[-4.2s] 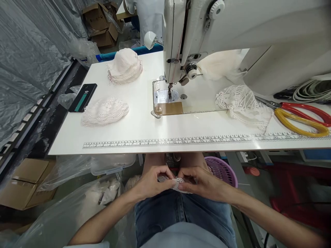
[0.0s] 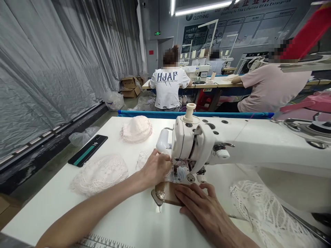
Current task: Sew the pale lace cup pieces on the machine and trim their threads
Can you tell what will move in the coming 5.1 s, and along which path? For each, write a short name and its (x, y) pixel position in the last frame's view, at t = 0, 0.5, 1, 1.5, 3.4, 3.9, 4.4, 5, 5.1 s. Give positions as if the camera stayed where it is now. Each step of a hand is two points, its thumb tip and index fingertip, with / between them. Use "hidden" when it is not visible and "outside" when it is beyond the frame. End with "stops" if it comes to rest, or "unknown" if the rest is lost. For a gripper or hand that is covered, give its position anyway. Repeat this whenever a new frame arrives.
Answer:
pale lace cup piece: (150, 163) (147, 232) outside hidden hidden outside outside outside outside
pale lace cup piece: (263, 210) (263, 210) (263, 210) (263, 210) (254, 219) outside outside outside outside
left hand: (167, 159)/(165, 169) (164, 196)/(158, 198) outside unknown
right hand: (182, 202)/(174, 192) (179, 220)/(174, 189) unknown

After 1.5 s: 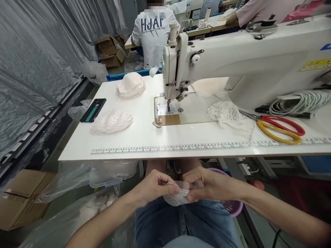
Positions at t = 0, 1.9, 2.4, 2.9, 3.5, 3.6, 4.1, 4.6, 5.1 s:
pale lace cup piece: (179, 194) hidden (175, 176) (174, 191) (170, 179) (169, 181) (169, 189) (171, 192) (170, 194)
pale lace cup piece: (230, 116) (223, 122) (188, 210) (183, 208) (175, 184) (173, 186) (171, 197) (170, 200) (170, 201)
right hand: (189, 200)/(190, 200) (198, 144)/(199, 119) (191, 193)/(192, 203) (171, 176)/(172, 182) (173, 168)/(175, 173) (171, 171)/(174, 176) (181, 181)/(176, 181) (180, 201)/(163, 175) (174, 195)/(167, 185)

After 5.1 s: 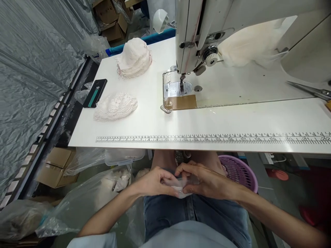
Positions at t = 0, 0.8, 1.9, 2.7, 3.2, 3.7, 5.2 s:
left hand: (180, 196)/(181, 189) (173, 197)/(175, 191) (179, 196)/(178, 192) (178, 200)/(178, 196) (178, 202)/(178, 198) (174, 198)/(176, 190) (176, 194)/(178, 193)
right hand: (183, 190)/(176, 178) (186, 197)/(185, 192) (190, 195)/(192, 196) (192, 197)/(188, 194) (190, 200)/(188, 198) (190, 195)/(190, 196) (183, 195)/(187, 198)

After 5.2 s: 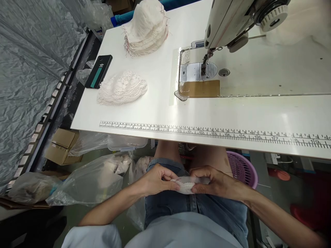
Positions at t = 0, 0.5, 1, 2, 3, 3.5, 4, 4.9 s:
pale lace cup piece: (186, 185) (183, 186) (182, 185) (183, 185) (181, 184) (211, 163) (254, 212) (205, 184)
pale lace cup piece: (186, 187) (183, 189) (181, 188) (181, 189) (176, 187) (148, 100) stops
left hand: (184, 188)/(184, 186) (181, 188)/(179, 187) (180, 189)/(178, 185) (181, 183)/(180, 182) (180, 171)/(170, 180) (159, 89)/(153, 79) (201, 145)/(220, 125) (222, 184)/(210, 183)
right hand: (191, 190)/(194, 193) (189, 191)/(193, 192) (185, 191)/(191, 191) (195, 194)/(193, 192) (198, 170)/(205, 183) (239, 170)/(240, 179) (281, 210)/(282, 212) (232, 186)/(224, 190)

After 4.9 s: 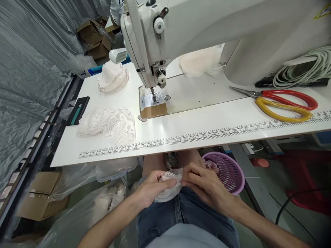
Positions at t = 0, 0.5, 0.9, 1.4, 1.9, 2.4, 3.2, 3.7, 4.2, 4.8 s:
pale lace cup piece: (169, 185) (176, 180) (176, 182) (176, 183) (179, 184) (180, 181) (174, 188) (174, 191) (172, 188) (196, 203)
left hand: (179, 181)/(176, 184) (185, 174)/(183, 178) (185, 177)/(183, 182) (174, 181)/(180, 180) (180, 189)/(183, 187) (173, 180)/(180, 182) (173, 173)/(169, 186) (178, 192)/(176, 192) (181, 192)/(177, 191) (188, 197)/(185, 193)
right hand: (184, 180)/(183, 186) (224, 171)/(211, 169) (185, 185)/(180, 167) (191, 188)/(191, 189) (186, 182)/(184, 186) (205, 177)/(199, 164) (181, 189)/(184, 191) (181, 187)/(188, 194) (182, 189)/(184, 194) (189, 181)/(181, 179)

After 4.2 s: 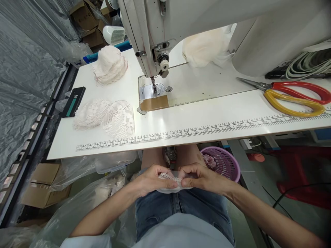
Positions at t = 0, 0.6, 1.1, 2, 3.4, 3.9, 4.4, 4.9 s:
pale lace cup piece: (171, 182) (197, 198) (175, 171) (147, 111) (141, 90) (139, 86) (128, 81) (100, 69)
left hand: (181, 186)/(176, 185) (189, 193)/(185, 188) (173, 162)/(170, 162) (146, 94)/(155, 97) (148, 101)/(151, 107) (146, 94)/(149, 101) unknown
right hand: (181, 183)/(183, 187) (190, 176)/(182, 174) (184, 163)/(185, 166) (160, 100)/(157, 106) (157, 99)/(157, 99) (156, 100)/(157, 97) (157, 97)/(156, 98) unknown

